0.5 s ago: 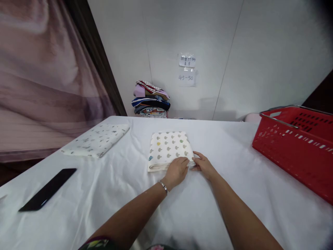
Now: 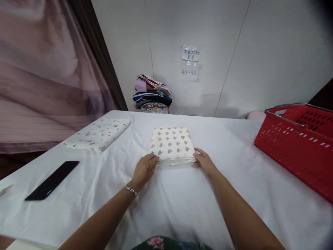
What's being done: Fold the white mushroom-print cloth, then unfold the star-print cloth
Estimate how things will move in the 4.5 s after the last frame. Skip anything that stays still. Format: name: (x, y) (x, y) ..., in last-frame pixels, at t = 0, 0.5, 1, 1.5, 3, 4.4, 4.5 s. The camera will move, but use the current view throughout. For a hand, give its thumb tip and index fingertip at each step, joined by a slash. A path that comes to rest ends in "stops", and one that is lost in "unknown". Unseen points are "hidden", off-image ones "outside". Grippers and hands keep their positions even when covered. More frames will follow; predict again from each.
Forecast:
left hand: (156, 161)/(160, 159) (156, 161)/(159, 158) (152, 162)/(159, 158) (151, 163)/(156, 158) (149, 164)/(154, 160) (151, 156)/(150, 160) (152, 150)/(151, 155)
right hand: (193, 154)/(193, 149) (189, 158)/(185, 154) (191, 158)/(185, 155) (194, 157)/(188, 154) (192, 161)/(188, 157) stops

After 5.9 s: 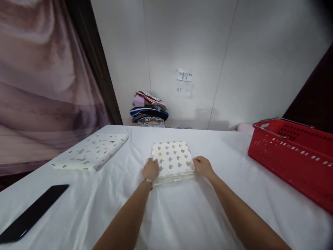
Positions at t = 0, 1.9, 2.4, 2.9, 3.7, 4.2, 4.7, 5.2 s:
right hand: (194, 160)/(192, 163) (189, 154)/(190, 159) (189, 154)/(190, 160) (185, 146)/(187, 152) (185, 145)/(186, 149) (178, 163)/(177, 157) (177, 173)/(175, 166) (175, 178)/(173, 168)

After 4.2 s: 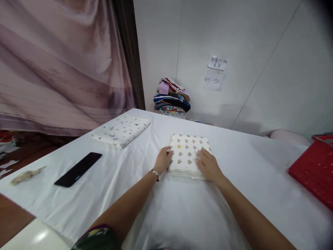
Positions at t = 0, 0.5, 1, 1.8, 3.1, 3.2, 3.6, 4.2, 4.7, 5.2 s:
white mushroom-print cloth: (190, 154) (191, 154) (191, 154) (190, 154) (197, 168) (198, 168) (184, 168) (184, 167) (183, 166) (190, 165)
left hand: (172, 151)/(172, 147) (174, 163)/(169, 170) (174, 159)/(170, 165) (172, 152)/(168, 151) (182, 148)/(176, 148) (182, 149)/(176, 149) (164, 160)/(156, 163) (184, 177)/(185, 166) (187, 198)/(201, 187) (203, 189)/(213, 180)
right hand: (198, 159)/(197, 152) (196, 169)/(193, 161) (193, 174)/(191, 163) (192, 178)/(191, 163) (191, 183)/(187, 171) (191, 183)/(187, 171) (196, 178)/(192, 170) (202, 181)/(203, 189) (212, 161)/(214, 154) (216, 159)/(219, 147)

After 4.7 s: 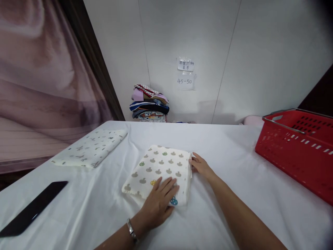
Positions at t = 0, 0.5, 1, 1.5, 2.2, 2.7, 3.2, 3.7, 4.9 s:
white mushroom-print cloth: (162, 172) (168, 169) (168, 169) (168, 169) (170, 170) (168, 171) (167, 172) (167, 173) (168, 189)
left hand: (168, 204)/(180, 189) (183, 190)/(191, 178) (166, 177)/(167, 167) (163, 177)/(162, 166) (164, 178)/(164, 167) (150, 175)/(143, 169) (145, 180)/(143, 172) (139, 200)/(153, 183) (147, 164)/(146, 162)
right hand: (190, 160)/(193, 152) (192, 156)/(194, 145) (176, 175)/(175, 160) (173, 177)/(174, 164) (176, 162)/(181, 151) (189, 175)/(193, 164) (191, 182)/(192, 171) (199, 191)/(186, 179) (188, 163)/(189, 156)

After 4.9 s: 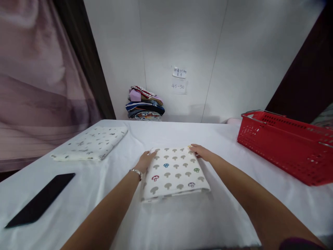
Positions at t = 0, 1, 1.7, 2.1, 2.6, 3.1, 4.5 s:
white mushroom-print cloth: (175, 171) (172, 164) stops
left hand: (156, 151)/(153, 151) (154, 154)/(148, 150) (155, 160)/(149, 153) (156, 160)/(150, 153) (156, 160)/(150, 154) (156, 160)/(151, 153) (177, 178)/(180, 177)
right hand: (190, 148)/(189, 144) (192, 152)/(193, 156) (189, 150)/(192, 154) (189, 146)/(190, 149) (194, 156)/(195, 152) (197, 161)/(197, 157) (198, 176)/(195, 169)

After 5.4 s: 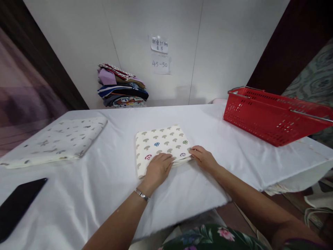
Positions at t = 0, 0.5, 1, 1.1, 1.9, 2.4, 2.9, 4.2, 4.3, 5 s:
left hand: (172, 162)/(176, 159) (172, 162)/(175, 159) (172, 162)/(175, 159) (172, 163)/(175, 160) (173, 163)/(175, 161) (172, 163)/(176, 161) (159, 169)/(165, 162) (157, 163)/(154, 153) (157, 163)/(154, 153) (142, 146)/(137, 141)
right hand: (194, 155)/(188, 153) (194, 150)/(197, 157) (191, 151)/(197, 155) (191, 151)/(196, 154) (189, 158)/(186, 154) (189, 161)/(185, 160) (194, 159)/(185, 157) (172, 158)/(165, 148) (172, 144)/(168, 137) (178, 138)/(179, 131)

